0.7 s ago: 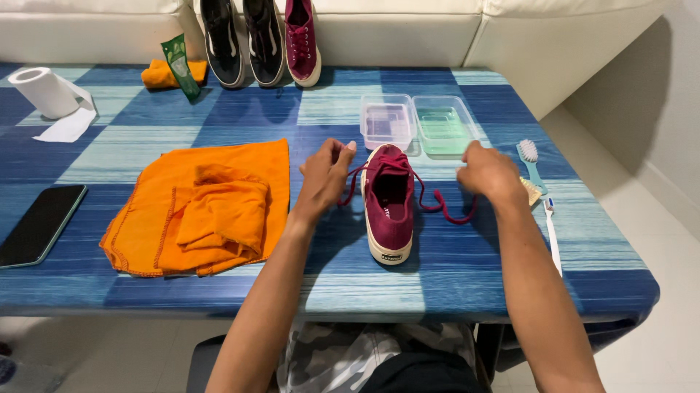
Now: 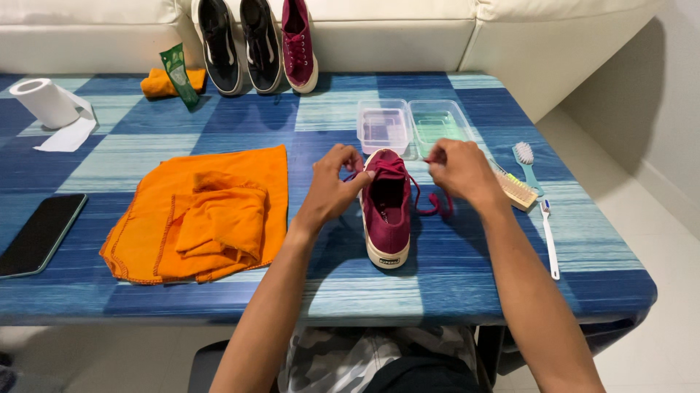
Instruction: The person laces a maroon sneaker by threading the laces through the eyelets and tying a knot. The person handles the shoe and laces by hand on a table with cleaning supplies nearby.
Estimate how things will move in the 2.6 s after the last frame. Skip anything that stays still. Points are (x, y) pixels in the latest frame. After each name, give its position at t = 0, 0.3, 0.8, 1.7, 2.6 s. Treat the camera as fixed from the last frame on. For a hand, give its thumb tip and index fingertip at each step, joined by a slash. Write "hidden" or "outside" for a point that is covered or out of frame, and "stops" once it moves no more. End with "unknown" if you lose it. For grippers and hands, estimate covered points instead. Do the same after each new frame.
maroon shoelace: (392, 170) (386, 167) (376, 171) (372, 173) (382, 166)
left hand: (376, 176)/(362, 170) (377, 182)/(367, 186) (369, 180)/(367, 191) (366, 180)/(366, 192) (358, 163)/(352, 177)
right hand: (438, 169)/(435, 168) (396, 157)/(395, 153) (390, 164)/(389, 169) (377, 164)/(388, 175) (397, 158)/(394, 159)

